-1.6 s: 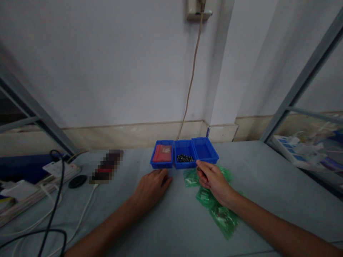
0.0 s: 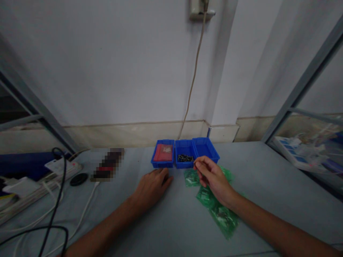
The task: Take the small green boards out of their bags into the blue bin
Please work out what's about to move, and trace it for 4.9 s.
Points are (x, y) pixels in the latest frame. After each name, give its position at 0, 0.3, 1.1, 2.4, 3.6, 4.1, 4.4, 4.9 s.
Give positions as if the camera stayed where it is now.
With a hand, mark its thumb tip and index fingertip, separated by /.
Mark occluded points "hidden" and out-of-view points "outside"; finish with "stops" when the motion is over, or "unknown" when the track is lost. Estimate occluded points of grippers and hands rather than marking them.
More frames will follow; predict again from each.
right hand: (196, 163)/(196, 166) (191, 169)/(194, 167) (193, 165)/(192, 168) (198, 160)/(198, 174) (198, 161)/(199, 174) (197, 161)/(199, 174) (197, 160)/(199, 174) (198, 160)/(197, 166)

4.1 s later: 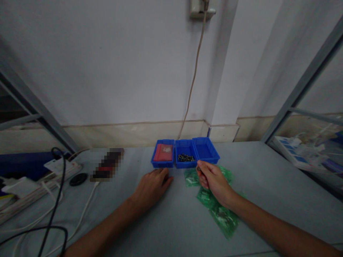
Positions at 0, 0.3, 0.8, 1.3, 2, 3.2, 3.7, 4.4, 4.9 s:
right hand: (197, 161)/(199, 174) (198, 160)/(199, 174) (198, 160)/(197, 166) (196, 162)/(199, 164) (195, 164)/(197, 166) (193, 166)/(196, 167) (198, 161)/(197, 171) (192, 168)/(194, 167) (195, 164)/(195, 166)

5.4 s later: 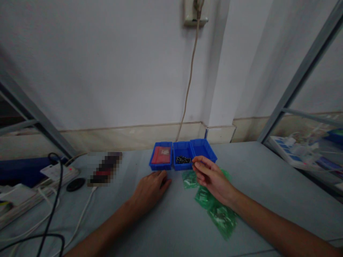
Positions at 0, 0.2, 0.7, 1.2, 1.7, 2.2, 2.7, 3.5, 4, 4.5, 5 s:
small green plastic bag with circuit board: (190, 180) (190, 180) (190, 180) (189, 179) (187, 181) (179, 172) (186, 169) (187, 168) (187, 172) (189, 172) (188, 174)
left hand: (168, 180)/(165, 183) (170, 181)/(167, 182) (179, 195)/(186, 182) (178, 194)/(182, 184) (176, 189)/(180, 172) (170, 175)/(170, 183) (180, 171)/(182, 177) (182, 171)/(182, 162) (181, 171)/(180, 163) (183, 175)/(187, 167) (186, 179)/(188, 162)
right hand: (195, 164)/(193, 163) (191, 167)/(195, 168) (194, 164)/(193, 157) (187, 184)/(184, 182) (189, 171)/(189, 171) (189, 172)/(187, 169) (194, 167)/(190, 164) (196, 166)/(191, 160) (194, 176)/(188, 168) (194, 173)/(192, 166) (192, 172)/(191, 165)

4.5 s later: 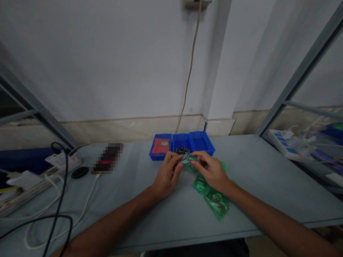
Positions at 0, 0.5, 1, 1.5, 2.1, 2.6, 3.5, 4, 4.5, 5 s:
small green plastic bag with circuit board: (187, 161) (186, 164) (184, 165) (190, 161) (185, 162) (190, 162) (187, 163) (189, 166) (185, 166) (187, 168)
left hand: (181, 164)/(186, 157) (185, 168)/(186, 152) (180, 158)/(178, 169) (185, 166)/(186, 151) (180, 159)/(178, 169) (182, 164)/(186, 153) (178, 158)/(182, 167) (185, 169)/(185, 166) (181, 163)/(177, 172) (182, 164)/(179, 172)
right hand: (192, 163)/(190, 156) (190, 162)/(190, 155) (191, 168)/(186, 157) (195, 157)/(199, 166) (191, 168)/(185, 156) (192, 158)/(197, 168) (192, 162)/(191, 167) (191, 161)/(193, 170) (193, 168)/(187, 167) (192, 168)/(190, 168)

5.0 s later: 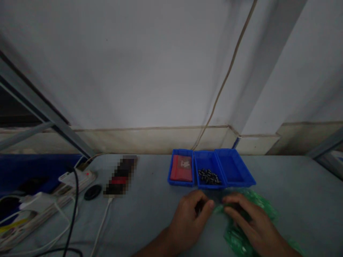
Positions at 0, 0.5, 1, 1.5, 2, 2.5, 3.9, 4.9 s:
left hand: (213, 203)/(209, 213) (218, 215)/(217, 206) (210, 198)/(207, 215) (213, 209)/(211, 200) (215, 215)/(219, 192) (226, 231)/(218, 190) (229, 232)/(219, 200) (222, 219)/(219, 200)
right hand: (226, 209)/(223, 206) (226, 203)/(225, 204) (227, 211)/(219, 202) (226, 198)/(227, 199) (226, 198)/(229, 194) (225, 203)/(226, 198) (225, 203)/(222, 206) (227, 196)/(225, 204)

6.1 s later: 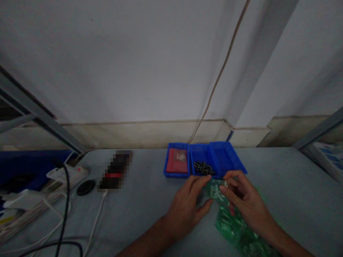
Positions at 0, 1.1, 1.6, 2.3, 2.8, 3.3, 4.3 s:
small green plastic bag with circuit board: (217, 191) (210, 187) (212, 188) (218, 183) (218, 197) (213, 189) (214, 186)
left hand: (210, 201)/(210, 177) (199, 190)/(206, 176) (206, 189)/(205, 197) (202, 194)/(210, 183) (208, 196)/(214, 186) (208, 194)/(207, 197) (211, 195)/(208, 194)
right hand: (221, 185)/(224, 183) (222, 192)/(214, 186) (223, 190)/(216, 188) (223, 191)/(224, 195) (223, 191)/(227, 198) (224, 193)/(223, 187) (220, 194)/(218, 186)

